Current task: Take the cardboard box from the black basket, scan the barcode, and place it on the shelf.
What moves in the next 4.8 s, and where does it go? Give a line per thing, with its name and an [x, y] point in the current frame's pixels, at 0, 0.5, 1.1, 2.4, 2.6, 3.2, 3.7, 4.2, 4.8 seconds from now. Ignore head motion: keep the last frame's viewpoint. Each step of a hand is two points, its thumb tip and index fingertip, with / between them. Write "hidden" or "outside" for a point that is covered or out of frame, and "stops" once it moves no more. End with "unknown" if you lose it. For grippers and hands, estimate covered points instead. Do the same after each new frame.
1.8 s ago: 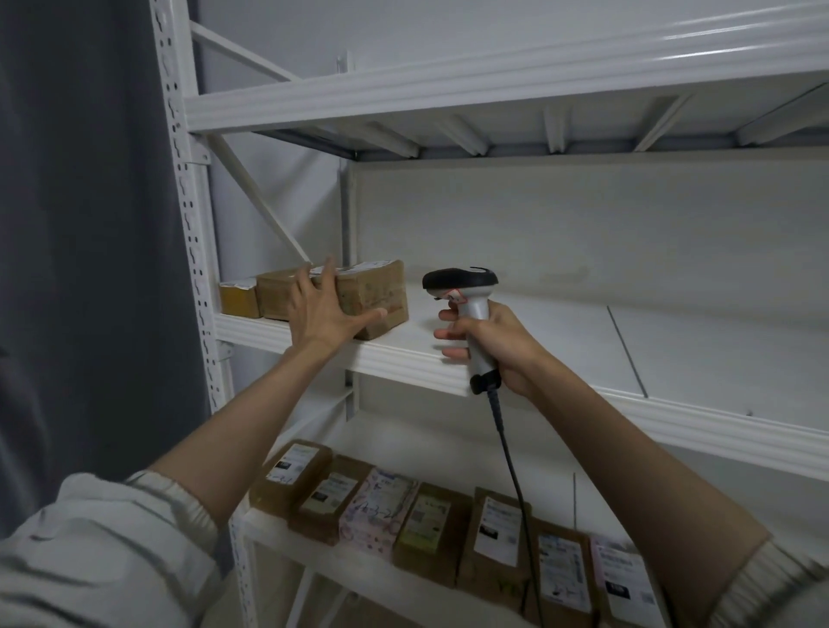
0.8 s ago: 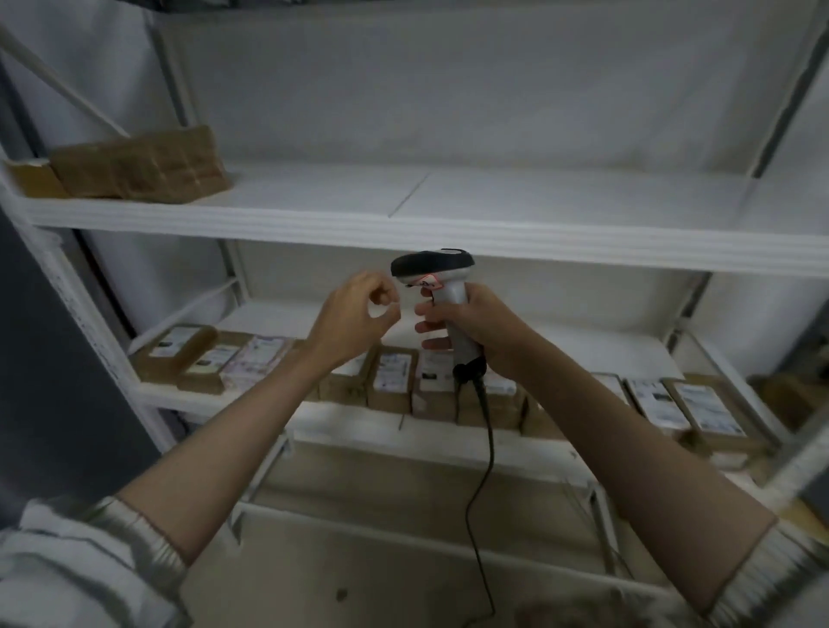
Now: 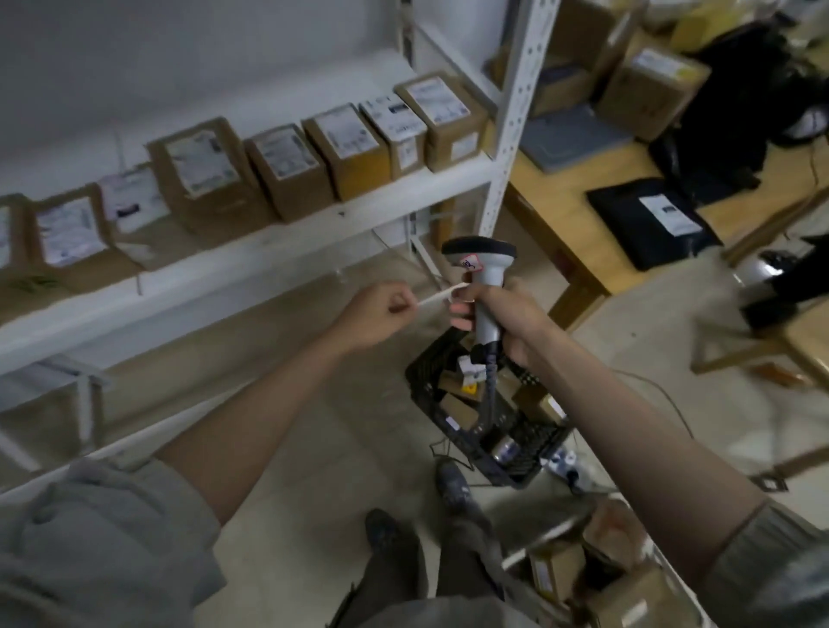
black and grey barcode scanner: [486, 274] [539, 348] [502, 377] [416, 315] [332, 299] outside outside outside hidden
small box labelled 032: [474, 368] [474, 368] [478, 361] [354, 327] [264, 326] outside outside outside hidden
left hand: [419, 316]/[421, 317] [472, 355]/[474, 351] [472, 378]/[463, 356] [352, 341]/[338, 343] [269, 351]/[253, 349] outside outside outside unknown
right hand: [460, 298]/[461, 285] [523, 359]/[526, 355] [490, 383]/[491, 384] [399, 334]/[399, 324] [311, 316]/[312, 311] outside outside outside unknown

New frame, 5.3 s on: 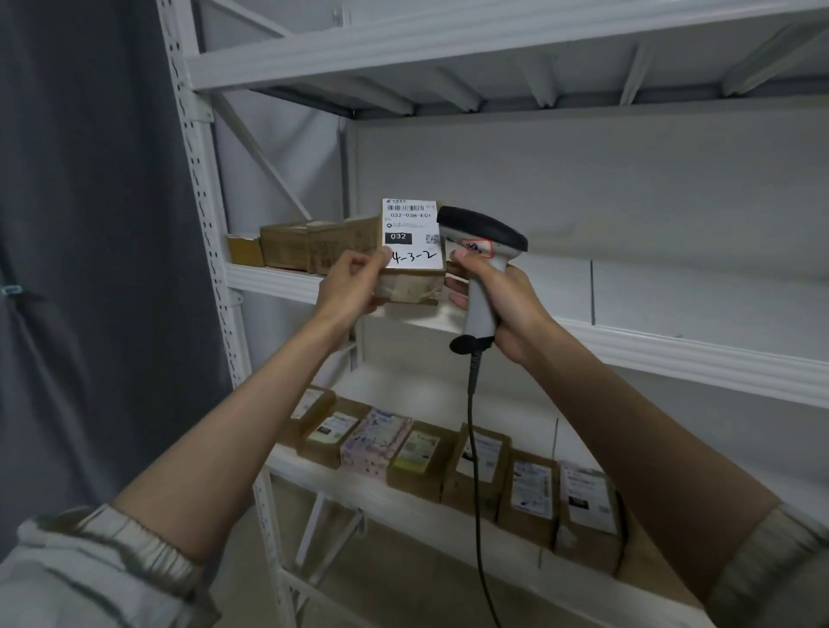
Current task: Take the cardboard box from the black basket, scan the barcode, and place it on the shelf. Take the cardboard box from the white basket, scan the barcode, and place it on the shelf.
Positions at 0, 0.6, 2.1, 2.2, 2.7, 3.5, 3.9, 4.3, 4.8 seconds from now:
black and grey barcode scanner: [483, 259] [428, 250] outside outside hidden hidden hidden hidden hidden
small box labelled 032: [412, 251] [387, 262] hidden hidden hidden hidden hidden hidden hidden
left hand: [387, 247]/[380, 264] [377, 272]/[363, 261] [647, 552]/[631, 559] outside outside unknown
right hand: [456, 256]/[453, 257] [404, 248]/[404, 258] outside/[756, 619] outside unknown

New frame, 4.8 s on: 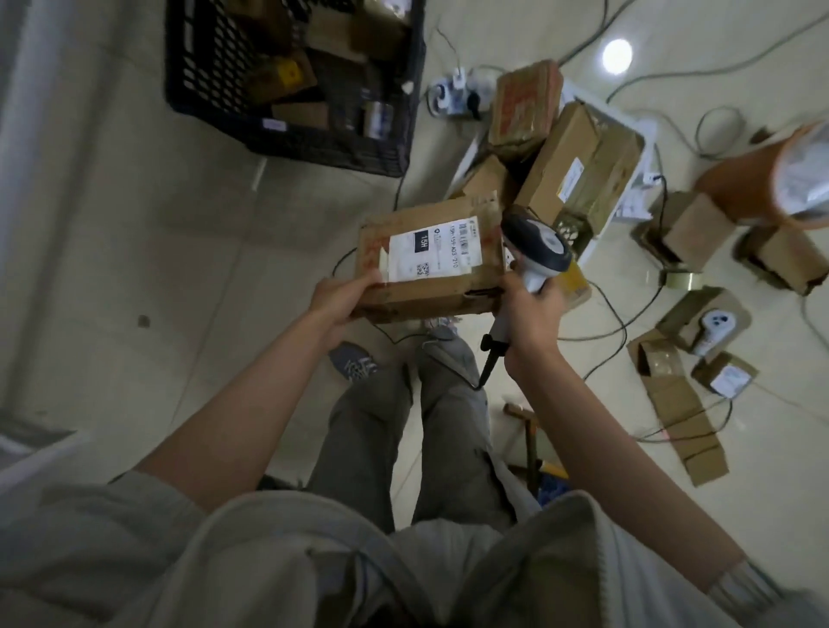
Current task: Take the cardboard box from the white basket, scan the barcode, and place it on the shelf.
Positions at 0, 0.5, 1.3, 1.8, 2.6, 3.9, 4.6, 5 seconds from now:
black and grey barcode scanner: [532, 263] outside hidden hidden hidden hidden hidden hidden
wide box with red print labelled 15H: [430, 259] outside hidden hidden hidden hidden hidden hidden
left hand: [383, 273]/[373, 281] outside unknown
right hand: [502, 275]/[513, 265] outside unknown

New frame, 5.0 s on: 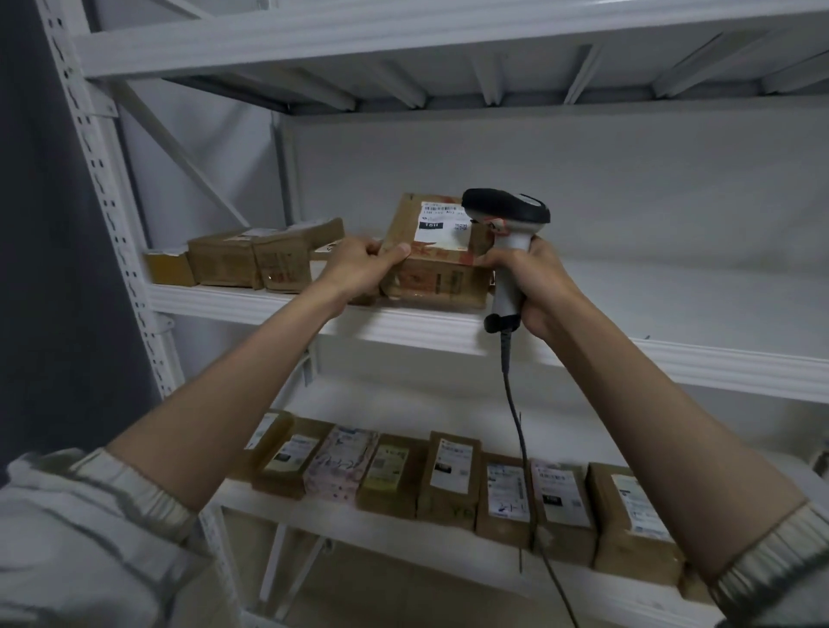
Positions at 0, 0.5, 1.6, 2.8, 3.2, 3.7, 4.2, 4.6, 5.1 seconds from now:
black and grey barcode scanner: [510, 233] [480, 254] [662, 578] hidden hidden hidden hidden hidden outside
wide box with red print labelled 15H: [438, 250] [422, 274] [439, 291] stops
left hand: [408, 243]/[397, 259] [396, 267]/[379, 252] [525, 598]/[511, 579] unknown
right hand: [480, 262]/[483, 239] [458, 288]/[451, 261] [623, 613]/[630, 586] unknown

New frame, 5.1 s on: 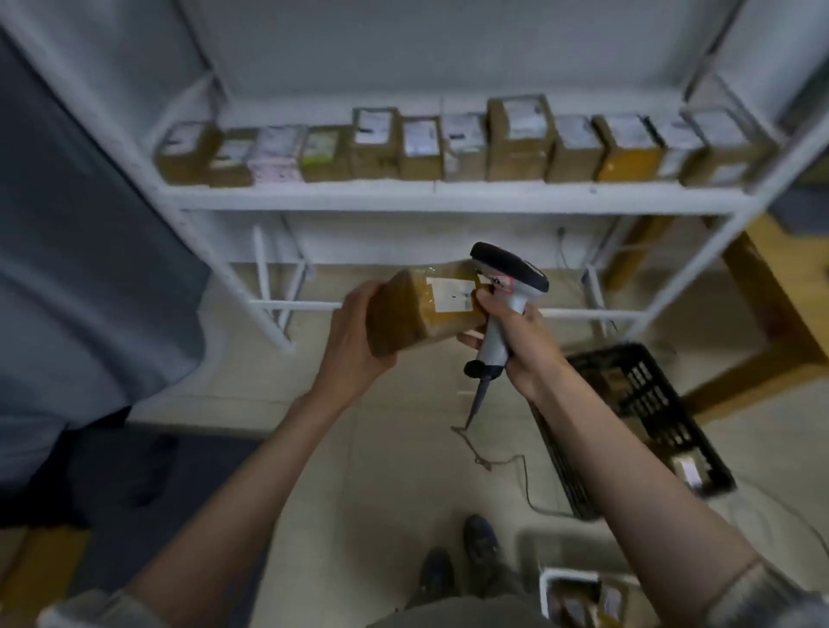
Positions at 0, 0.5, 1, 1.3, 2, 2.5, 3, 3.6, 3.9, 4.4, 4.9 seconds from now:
black and grey barcode scanner: [508, 293] [464, 217] [475, 169] [484, 151] [507, 123] [553, 19] outside outside outside outside [577, 170]
yellow-taped box labelled 122: [425, 308] [386, 226] [385, 168] [383, 132] [369, 55] outside outside outside outside outside outside
left hand: [395, 356]/[382, 286] [337, 217]/[355, 220] [370, 191]/[349, 170] [384, 171]/[326, 123] [389, 122]/[322, 42] [422, 40]/outside outside outside outside outside [487, 198]/[482, 188]
right hand: [479, 295]/[478, 288] [430, 244]/[437, 207] [442, 206]/[452, 152] [457, 191]/[460, 154] [479, 173]/[483, 141] [520, 65]/[514, 45] outside outside outside outside [551, 189]/[550, 175]

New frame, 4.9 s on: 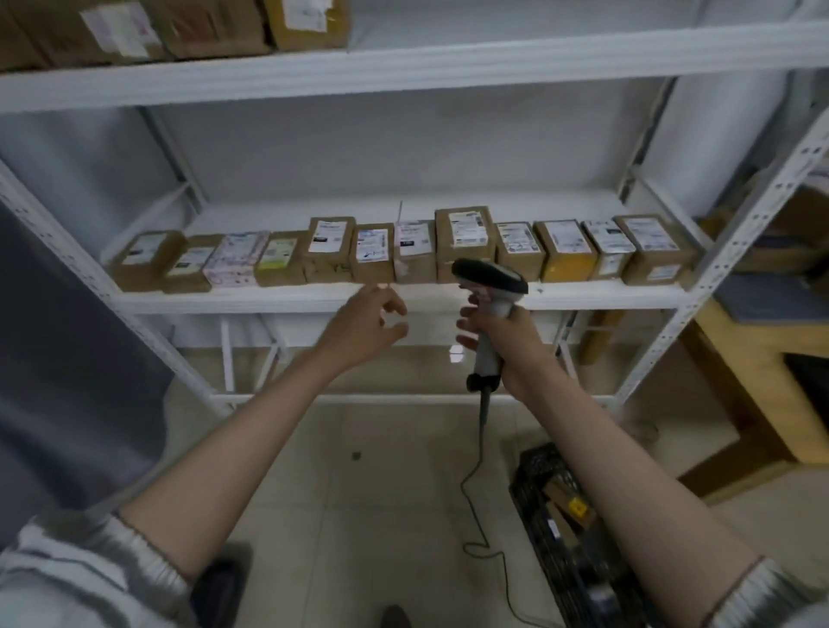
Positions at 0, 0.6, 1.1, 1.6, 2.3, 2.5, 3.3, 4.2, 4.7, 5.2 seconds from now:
black and grey barcode scanner: [492, 299] outside outside outside outside outside [380, 352] [410, 206] [423, 159] [463, 20]
flat brown mailer box: hidden outside outside outside outside outside [291, 330] [318, 149] [340, 99] outside
left hand: [408, 326]/[404, 315] [571, 627]/[571, 621] outside outside outside outside [252, 370]/[251, 339] [280, 200]/[269, 138] [293, 149]/[280, 84] [349, 55]/outside
right hand: [468, 319]/[468, 302] outside outside outside outside outside [343, 379]/[351, 358] [415, 239]/[414, 223] [428, 197]/[429, 171] [443, 68]/[443, 34]

